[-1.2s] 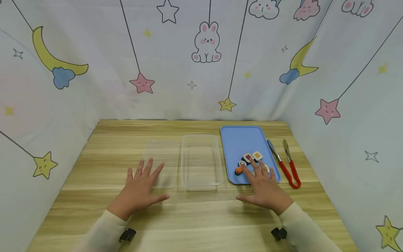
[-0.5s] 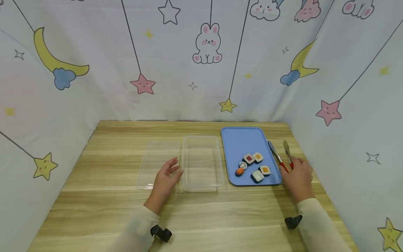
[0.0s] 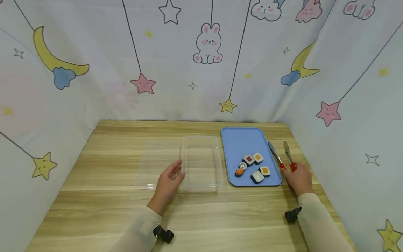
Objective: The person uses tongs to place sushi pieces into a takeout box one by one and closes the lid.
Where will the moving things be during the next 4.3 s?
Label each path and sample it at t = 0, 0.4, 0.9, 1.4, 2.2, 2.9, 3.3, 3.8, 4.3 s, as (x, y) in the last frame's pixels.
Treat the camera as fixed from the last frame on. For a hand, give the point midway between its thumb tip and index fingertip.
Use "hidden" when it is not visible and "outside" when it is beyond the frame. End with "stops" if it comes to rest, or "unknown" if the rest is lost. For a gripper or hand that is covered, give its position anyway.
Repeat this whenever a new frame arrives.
red-handled metal tongs: (286, 163) (286, 163) (287, 161) (288, 169) (291, 181) (291, 180) (287, 172) (272, 157) (243, 149)
square sushi roll with orange center: (265, 171) (265, 171) (265, 171) (265, 171) (265, 171) (265, 168) (262, 161) (247, 148) (216, 144)
right hand: (283, 166) (281, 166) (283, 164) (288, 173) (291, 185) (291, 184) (288, 177) (273, 162) (244, 152)

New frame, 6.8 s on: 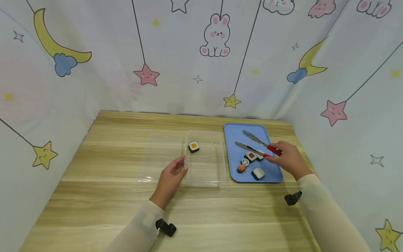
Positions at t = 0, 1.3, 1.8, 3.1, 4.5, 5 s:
red-handled metal tongs: (263, 148) (283, 168) (283, 168) (278, 156) (223, 149) (218, 150)
square sushi roll with orange center: (261, 157) (261, 157) (260, 153) (254, 141) (195, 151) (193, 155)
right hand: (262, 152) (283, 172) (283, 172) (278, 159) (224, 150) (219, 152)

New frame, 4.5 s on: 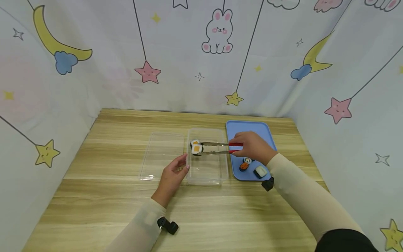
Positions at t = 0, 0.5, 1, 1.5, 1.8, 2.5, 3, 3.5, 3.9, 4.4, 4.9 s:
red-handled metal tongs: (225, 148) (220, 149) (219, 149) (234, 143) (260, 146) (277, 165) (277, 165) (277, 164) (275, 157) (262, 148) (233, 153)
square sushi roll with red center: (253, 155) (253, 155) (253, 155) (253, 155) (253, 155) (253, 155) (254, 154) (254, 152) (251, 144) (236, 136) (206, 149)
right hand: (226, 149) (221, 150) (221, 150) (234, 146) (260, 151) (276, 169) (275, 169) (276, 167) (274, 160) (261, 151) (233, 155)

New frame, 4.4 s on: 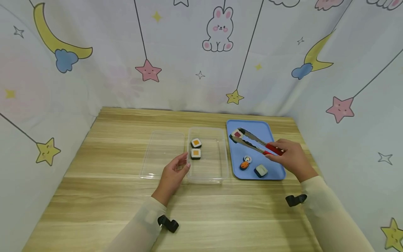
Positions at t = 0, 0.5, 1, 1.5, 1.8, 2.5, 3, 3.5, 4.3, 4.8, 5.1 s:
red-handled metal tongs: (262, 147) (233, 152) (221, 158) (219, 160) (219, 160) (249, 150) (278, 165) (276, 167) (273, 165) (272, 161) (269, 153)
square sushi roll with red center: (236, 135) (206, 147) (195, 160) (194, 165) stops
small round sushi roll: (247, 159) (247, 159) (247, 159) (247, 159) (247, 159) (247, 159) (247, 159) (247, 159) (247, 161) (245, 153) (241, 145)
right hand: (261, 150) (233, 154) (221, 159) (219, 161) (219, 160) (249, 154) (276, 168) (275, 169) (274, 167) (273, 163) (270, 156)

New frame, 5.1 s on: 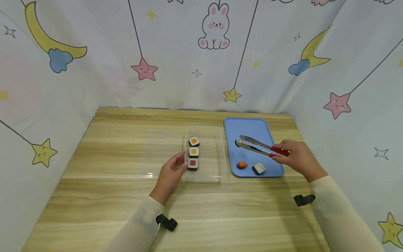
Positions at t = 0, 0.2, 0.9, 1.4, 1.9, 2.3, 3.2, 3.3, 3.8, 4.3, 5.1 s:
red-handled metal tongs: (267, 150) (255, 147) (227, 153) (224, 154) (229, 147) (258, 145) (284, 178) (284, 178) (283, 171) (265, 150) (227, 143)
small round sushi roll: (239, 143) (226, 141) (202, 159) stops
square sushi roll with pale center: (259, 169) (259, 169) (259, 169) (259, 169) (259, 169) (259, 169) (259, 167) (259, 168) (257, 159) (239, 141) (205, 145)
right hand: (267, 153) (255, 150) (228, 155) (225, 156) (230, 149) (258, 149) (284, 181) (284, 181) (281, 173) (264, 153) (228, 146)

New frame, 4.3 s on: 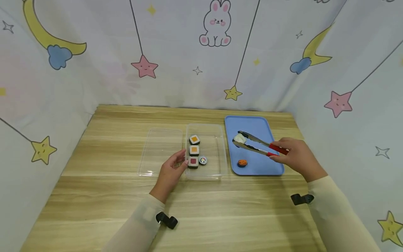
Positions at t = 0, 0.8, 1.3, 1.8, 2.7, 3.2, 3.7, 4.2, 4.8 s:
red-handled metal tongs: (266, 148) (228, 142) (225, 142) (231, 137) (270, 171) (268, 171) (269, 170) (269, 156) (234, 138)
square sushi roll with pale center: (239, 139) (206, 143) (204, 146) (206, 149) stops
orange roe-topped sushi: (242, 162) (242, 162) (242, 162) (242, 162) (242, 162) (242, 162) (243, 160) (242, 144) (208, 131)
right hand: (265, 152) (229, 145) (226, 145) (232, 140) (270, 174) (268, 174) (269, 173) (269, 159) (234, 141)

